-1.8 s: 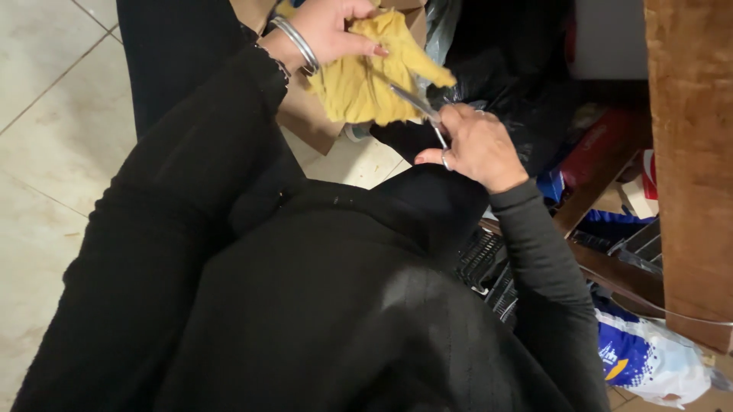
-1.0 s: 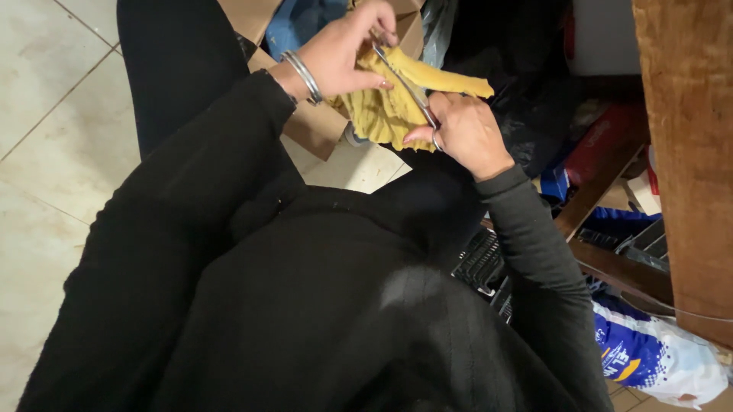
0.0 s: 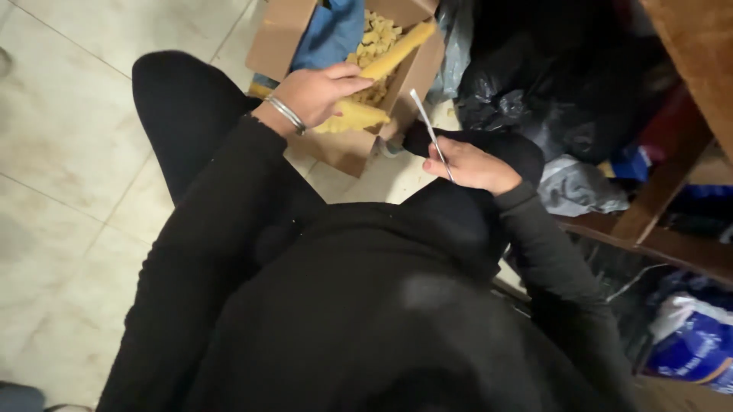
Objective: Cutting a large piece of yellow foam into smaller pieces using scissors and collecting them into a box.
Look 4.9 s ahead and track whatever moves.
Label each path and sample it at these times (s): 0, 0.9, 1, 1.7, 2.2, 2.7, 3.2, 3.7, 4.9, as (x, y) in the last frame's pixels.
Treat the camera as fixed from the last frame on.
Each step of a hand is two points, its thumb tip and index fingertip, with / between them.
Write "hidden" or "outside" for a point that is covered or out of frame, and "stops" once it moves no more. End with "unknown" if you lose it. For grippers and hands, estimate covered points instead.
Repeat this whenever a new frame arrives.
metal scissors: (432, 134) (398, 109) (398, 111) (390, 111) (386, 114) (384, 119) (385, 118) (379, 118) (376, 124)
large yellow foam sheet: (338, 116) (289, 111) (287, 111) (277, 110) stops
narrow yellow foam strip: (395, 54) (359, 71) (360, 75) (357, 85) (360, 94) (359, 92) (356, 91) (356, 94) (357, 98)
left hand: (333, 109)/(367, 78) (322, 108)/(340, 90) (323, 110)/(341, 90) (319, 113)/(335, 96) (325, 118)/(342, 103) (318, 118)/(340, 101) (317, 125)/(341, 98) (324, 118)/(343, 101) (324, 122)/(350, 103)
right hand: (427, 166)/(439, 164) (390, 126)/(390, 139) (389, 131)/(390, 140) (379, 134)/(386, 142) (376, 134)/(382, 142) (375, 140)/(377, 144) (378, 134)/(382, 152) (367, 143)/(378, 150) (368, 143)/(374, 155)

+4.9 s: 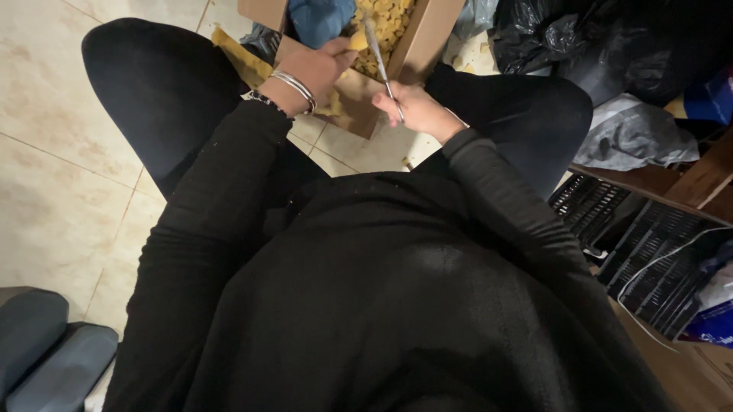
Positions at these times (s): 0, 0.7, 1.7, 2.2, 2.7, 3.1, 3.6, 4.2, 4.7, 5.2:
metal scissors: (383, 72) (382, 67) (378, 73) (376, 77) (379, 72) (378, 78) (386, 71) (379, 73) (412, 47) (453, 36)
large yellow foam sheet: (266, 74) (265, 74) (265, 72) (268, 77) (266, 77) (270, 78) (271, 76) (271, 77) (353, 98) (386, 71)
narrow yellow foam strip: (357, 42) (356, 44) (353, 46) (359, 50) (357, 48) (370, 53) (360, 40) hidden hidden hidden
left hand: (323, 77)/(351, 50) (316, 84)/(335, 59) (319, 77)/(336, 61) (324, 78)/(347, 61) (326, 77)/(344, 50) (336, 78)/(353, 56) (334, 72)/(352, 44) (340, 68)/(354, 45) (348, 79)/(380, 18) (390, 67)/(376, 21)
right hand: (374, 97)/(385, 109) (372, 102)/(385, 107) (369, 107)/(384, 111) (368, 109)/(385, 116) (371, 107)/(383, 111) (368, 111)/(384, 110) (377, 101)/(385, 108) (370, 106)/(382, 115) (388, 96)/(395, 52) (427, 87)/(441, 73)

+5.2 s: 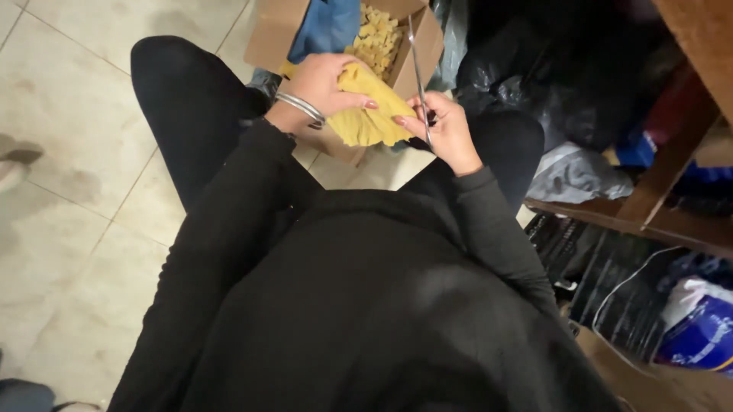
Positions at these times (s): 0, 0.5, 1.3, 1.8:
metal scissors: (419, 85) (452, 130) (446, 132) (440, 128)
large yellow foam sheet: (366, 108) (378, 106) (383, 120) (389, 121)
left hand: (370, 105)/(360, 70) (368, 96)/(364, 67) (379, 107)/(369, 80) (378, 117)/(366, 79)
right hand: (399, 122)/(410, 113) (444, 177)/(466, 130) (446, 172)/(464, 132) (437, 164)/(450, 120)

